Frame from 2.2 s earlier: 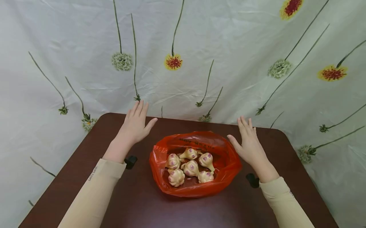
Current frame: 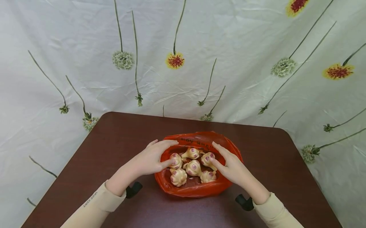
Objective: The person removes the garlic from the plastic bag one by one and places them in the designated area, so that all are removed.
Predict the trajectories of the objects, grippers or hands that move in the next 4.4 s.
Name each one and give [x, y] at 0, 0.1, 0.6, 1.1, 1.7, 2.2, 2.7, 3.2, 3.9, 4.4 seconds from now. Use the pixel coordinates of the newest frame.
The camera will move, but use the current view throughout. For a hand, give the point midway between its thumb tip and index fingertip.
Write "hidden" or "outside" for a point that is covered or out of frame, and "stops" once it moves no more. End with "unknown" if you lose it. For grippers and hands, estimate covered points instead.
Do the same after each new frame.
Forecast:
white garlic bulb: [208, 177] [208, 177] [208, 177] [208, 177] [208, 177] [209, 179] [210, 177] [208, 168] [231, 139] [247, 138]
left hand: [169, 152] [169, 153] [164, 154] [164, 157] [161, 164] stops
right hand: [204, 151] [203, 152] [201, 163] [200, 171] [199, 176] [198, 178] [200, 180] [198, 168] [218, 139] [238, 137]

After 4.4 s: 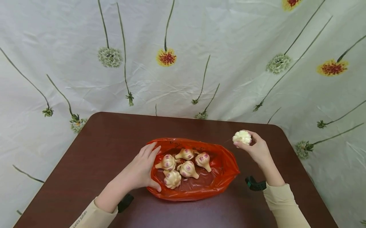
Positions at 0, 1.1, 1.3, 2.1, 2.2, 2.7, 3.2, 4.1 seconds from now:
white garlic bulb: [242, 138] [236, 156] [236, 156] [238, 160] stops
right hand: [233, 136] [228, 155] [229, 154] [224, 137] [220, 137] [193, 147] [193, 152] [193, 159]

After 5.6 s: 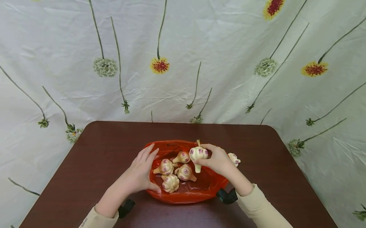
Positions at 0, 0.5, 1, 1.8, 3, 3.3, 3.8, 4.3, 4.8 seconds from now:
purple-streaked garlic bulb: [198, 155] [216, 142] [242, 139] [249, 160] [243, 171] stops
right hand: [190, 153] [208, 140] [234, 136] [242, 158] [236, 168] [236, 168] [237, 150] [219, 136] [194, 139]

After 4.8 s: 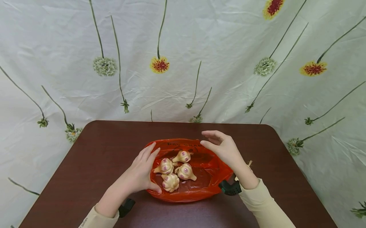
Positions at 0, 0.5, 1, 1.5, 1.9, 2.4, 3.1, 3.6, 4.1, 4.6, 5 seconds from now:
purple-streaked garlic bulb: [185, 172] [185, 172] [185, 172] [185, 172] [184, 174] [185, 173] [196, 152] [219, 144] [245, 149] [253, 172] [248, 184]
right hand: [194, 138] [179, 149] [175, 161] [176, 169] [175, 173] [176, 172] [186, 150] [210, 141] [237, 146] [242, 168] [239, 179]

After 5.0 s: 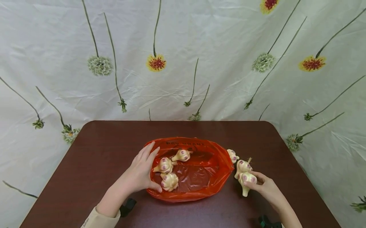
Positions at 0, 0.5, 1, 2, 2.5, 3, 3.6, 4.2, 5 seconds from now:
right hand: [238, 177] [234, 179] [239, 176] [205, 143] [183, 147] [175, 151] [173, 155] [172, 158] [177, 156]

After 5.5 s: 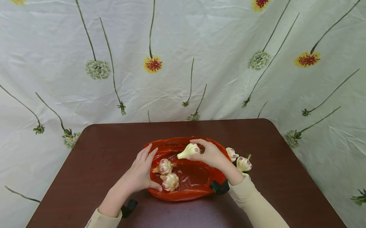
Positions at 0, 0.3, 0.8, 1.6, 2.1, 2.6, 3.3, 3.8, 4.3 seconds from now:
purple-streaked garlic bulb: [190, 151] [202, 146] [233, 134] [244, 147] [240, 149] stops
right hand: [181, 148] [193, 143] [225, 131] [238, 144] [236, 148] [239, 140] [199, 131] [160, 156] [155, 163]

